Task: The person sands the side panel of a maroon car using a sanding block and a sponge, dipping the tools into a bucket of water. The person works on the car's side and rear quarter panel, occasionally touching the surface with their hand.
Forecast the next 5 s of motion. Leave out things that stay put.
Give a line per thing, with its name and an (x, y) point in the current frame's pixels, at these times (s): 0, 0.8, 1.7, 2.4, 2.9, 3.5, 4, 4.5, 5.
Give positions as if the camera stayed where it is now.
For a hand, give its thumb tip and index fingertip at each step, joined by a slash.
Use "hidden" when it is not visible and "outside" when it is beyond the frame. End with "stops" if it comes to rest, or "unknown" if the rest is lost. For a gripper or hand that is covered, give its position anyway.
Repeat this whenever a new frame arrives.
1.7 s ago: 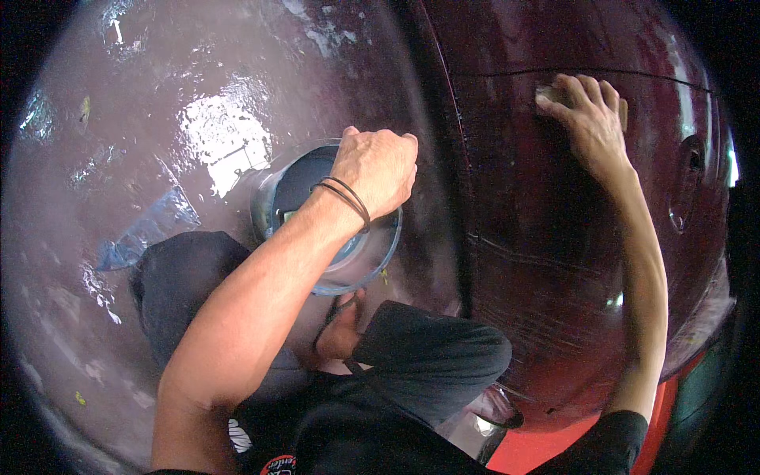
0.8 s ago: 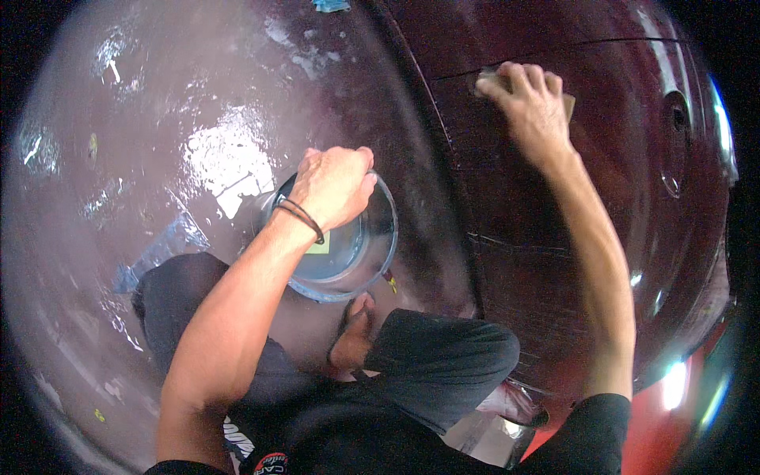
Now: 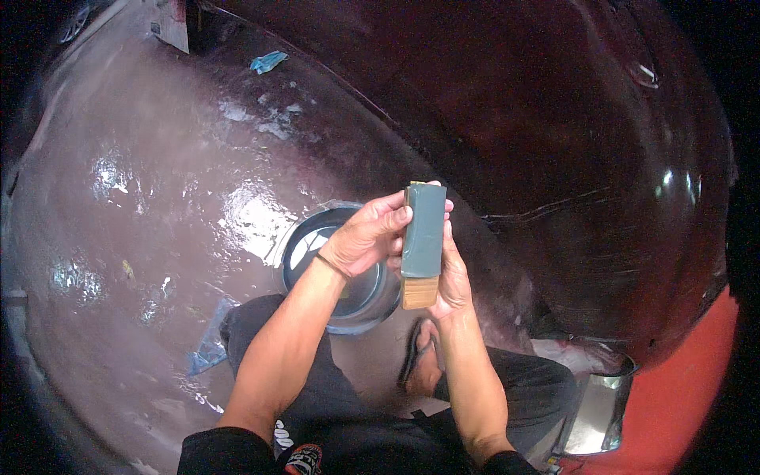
wooden sanding block: (422, 255) (410, 245) (438, 259) (433, 253) (451, 260) (412, 260) (412, 258) (406, 250) (395, 255)
gray sandpaper sheet: (424, 230) (387, 232) (402, 246) (410, 268) (393, 262) (389, 235) (390, 252) (388, 245) (373, 250)
left hand: (409, 205)/(433, 189) (397, 225)/(408, 220) (383, 225)/(418, 226) (455, 295)/(400, 245) (387, 235)/(402, 242) (389, 242)/(409, 233) (379, 237)/(395, 214) (384, 240)/(390, 212) (366, 239)/(373, 222)
right hand: (449, 219)/(414, 215) (410, 277)/(421, 224) (449, 247)/(423, 239) (443, 248)/(420, 242) (455, 280)/(445, 251) (414, 277)/(417, 253) (413, 283)/(425, 259) (409, 277)/(420, 253) (398, 276)/(406, 253)

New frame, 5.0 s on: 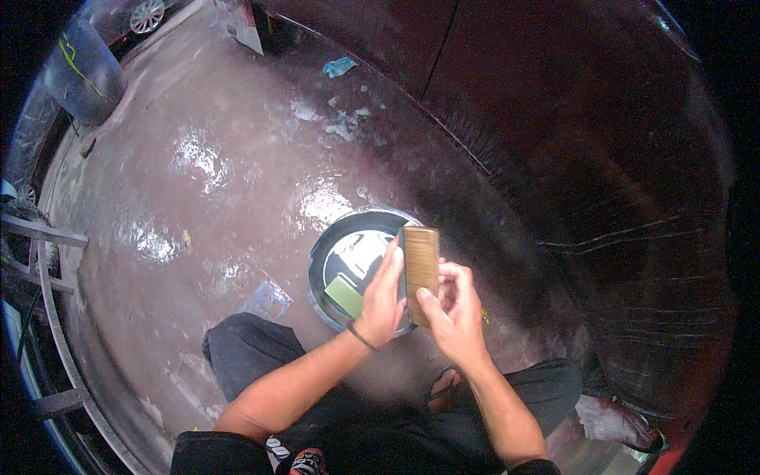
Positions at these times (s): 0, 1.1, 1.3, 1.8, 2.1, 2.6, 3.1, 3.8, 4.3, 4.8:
wooden sanding block: (422, 271) (425, 256) (420, 258) (412, 259) (416, 257) (434, 286) (403, 288) (347, 229) (365, 247) (417, 201)
gray sandpaper sheet: (401, 261) (398, 246) (397, 247) (392, 251) (397, 251) (424, 273) (401, 265) (349, 210) (365, 224) (414, 178)
blue plastic water bucket: (368, 271) (368, 271) (368, 271) (368, 271) (368, 271) (368, 271) (368, 271) (368, 271) (368, 271) (405, 282)
left hand: (393, 248)/(408, 234) (380, 240)/(399, 226) (384, 245)/(403, 226) (385, 250)/(404, 232) (388, 248)/(409, 236) (424, 262)/(431, 259) (376, 252)/(431, 249) (338, 198)/(347, 205) (355, 214)/(359, 222) (404, 167)/(408, 175)
right hand: (421, 293)/(434, 271) (431, 280)/(445, 240) (422, 284)/(438, 245) (415, 285)/(430, 246) (417, 286)/(431, 247) (433, 293)/(444, 268) (427, 294)/(396, 285) (416, 252)/(417, 254) (406, 221)/(415, 205) (440, 284)/(452, 280)

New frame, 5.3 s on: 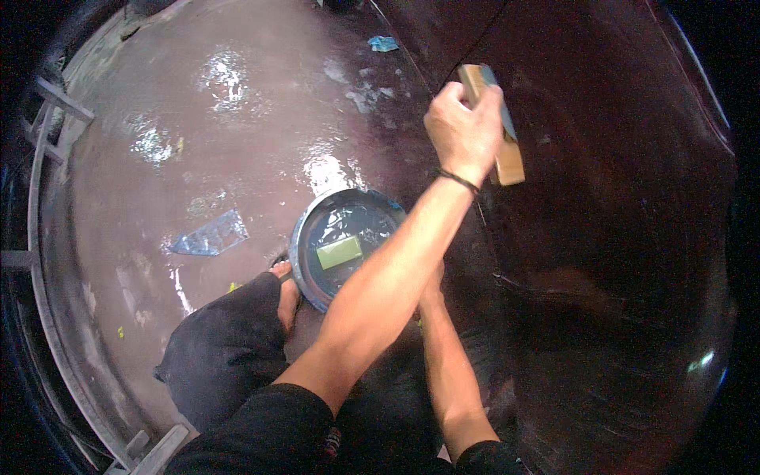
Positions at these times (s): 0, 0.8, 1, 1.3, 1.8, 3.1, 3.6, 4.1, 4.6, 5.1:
wooden sanding block: (493, 125) (494, 118) (510, 155) (491, 125) (506, 162) (480, 109) (521, 92) (541, 111) (502, 115) (478, 100)
gray sandpaper sheet: (501, 109) (494, 78) (514, 115) (491, 84) (506, 121) (473, 71) (514, 44) (544, 66) (504, 76) (475, 62)
left hand: (491, 89)/(480, 105) (501, 92)/(485, 103) (512, 118)/(494, 130) (495, 95)/(480, 106) (503, 121)/(489, 132) (481, 78)/(470, 94) (514, 58)/(498, 70) (539, 74)/(520, 86) (508, 88)/(489, 97) (483, 77)/(469, 86)
right hand: (404, 243)/(415, 241) (413, 240)/(429, 242) (409, 237)/(432, 239) (410, 244)/(421, 244) (412, 239)/(432, 241) (404, 237)/(418, 240) (410, 238)/(421, 241) (412, 237)/(429, 242) (417, 238)/(435, 239) (408, 243)/(416, 246)

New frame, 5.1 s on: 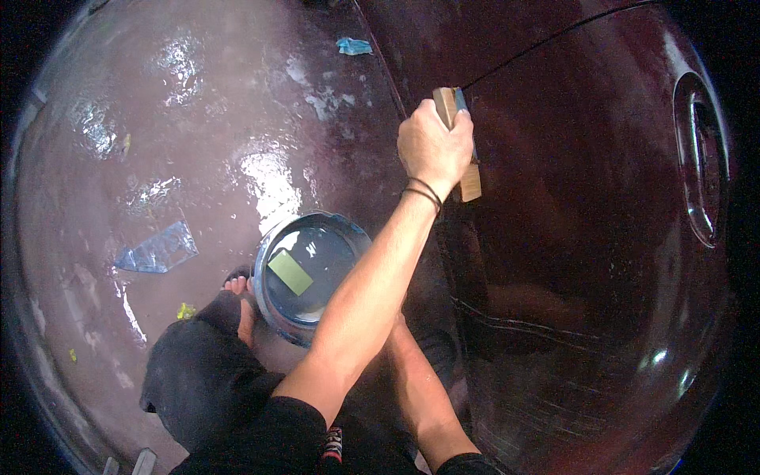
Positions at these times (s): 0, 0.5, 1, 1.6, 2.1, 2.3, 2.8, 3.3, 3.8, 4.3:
wooden sanding block: (457, 142) (465, 185) (469, 199) (460, 139) (495, 162) (499, 157) (503, 129) (497, 161) (506, 196) (486, 197)
gray sandpaper sheet: (462, 103) (469, 144) (476, 160) (464, 99) (502, 119) (509, 114) (511, 86) (494, 116) (513, 152) (494, 154)
left hand: (467, 121)/(450, 126) (468, 148)/(452, 156) (472, 162)/(456, 166) (472, 115)/(455, 122) (506, 129)/(483, 136) (514, 128)/(492, 133) (514, 102)/(491, 107) (500, 124)/(481, 137) (507, 156)/(486, 163) (493, 161)/(473, 166)
right hand: (362, 267)/(368, 268) (366, 266)/(384, 262) (364, 266)/(380, 260) (369, 264)/(375, 267) (374, 267)/(378, 267) (369, 262)/(385, 261) (371, 267)/(388, 263) (372, 264)/(388, 264) (369, 261)/(386, 262) (367, 259)/(384, 258)

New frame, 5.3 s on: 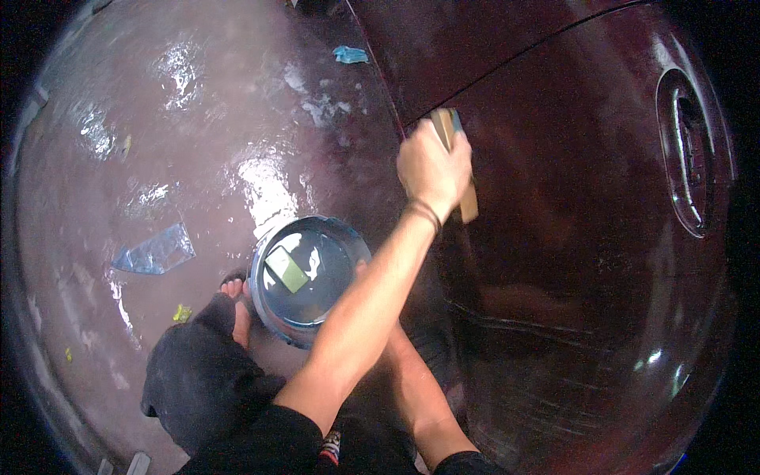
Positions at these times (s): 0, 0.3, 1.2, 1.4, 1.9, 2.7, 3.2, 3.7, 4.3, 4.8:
wooden sanding block: (456, 164) (428, 140) (433, 138) (484, 178) (467, 150) (461, 141) (448, 148) (452, 189) (440, 147) (438, 167)
gray sandpaper sheet: (457, 123) (428, 99) (434, 98) (494, 137) (474, 107) (469, 98) (456, 108) (462, 153) (445, 106) (443, 126)
blue plastic water bucket: (311, 281) (292, 277) (298, 278) (297, 279) (299, 279) (299, 276) (303, 280) (306, 282) (296, 279) (299, 279)
left hand: (450, 130)/(434, 140) (440, 114)/(423, 123) (450, 114)/(430, 122) (487, 141)/(463, 147) (475, 116)/(454, 125) (475, 114)/(454, 122) (456, 124)/(436, 129) (454, 149)/(433, 153) (449, 119)/(430, 126) (449, 138)/(432, 143)
right hand: (352, 265)/(368, 261) (344, 264)/(349, 265) (350, 268)/(355, 274) (345, 261)/(362, 261) (347, 258)/(364, 255) (344, 264)/(352, 262) (350, 273)/(368, 259) (347, 263)/(359, 262) (343, 264)/(352, 260) (348, 264)/(361, 264)

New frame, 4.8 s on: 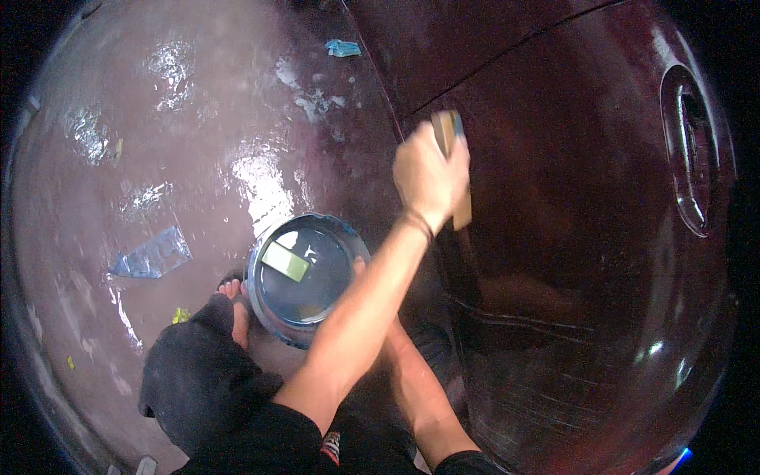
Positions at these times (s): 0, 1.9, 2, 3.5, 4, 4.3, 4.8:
wooden sanding block: (452, 169) (301, 120) (299, 120) (343, 108) (343, 103) (347, 97) (324, 134)
gray sandpaper sheet: (458, 126) (301, 92) (299, 92) (339, 89) (336, 84) (341, 76) (332, 113)
left hand: (464, 139)/(446, 144) (275, 81)/(279, 88) (271, 81)/(277, 88) (327, 80)/(328, 87) (321, 75)/(328, 85) (325, 67)/(330, 74) (332, 99)/(324, 106)
right hand: (358, 263)/(371, 263) (462, 228)/(468, 172) (464, 239)/(470, 182) (384, 323)/(386, 276) (448, 170)/(461, 104) (471, 139)/(469, 85) (360, 262)/(375, 258)

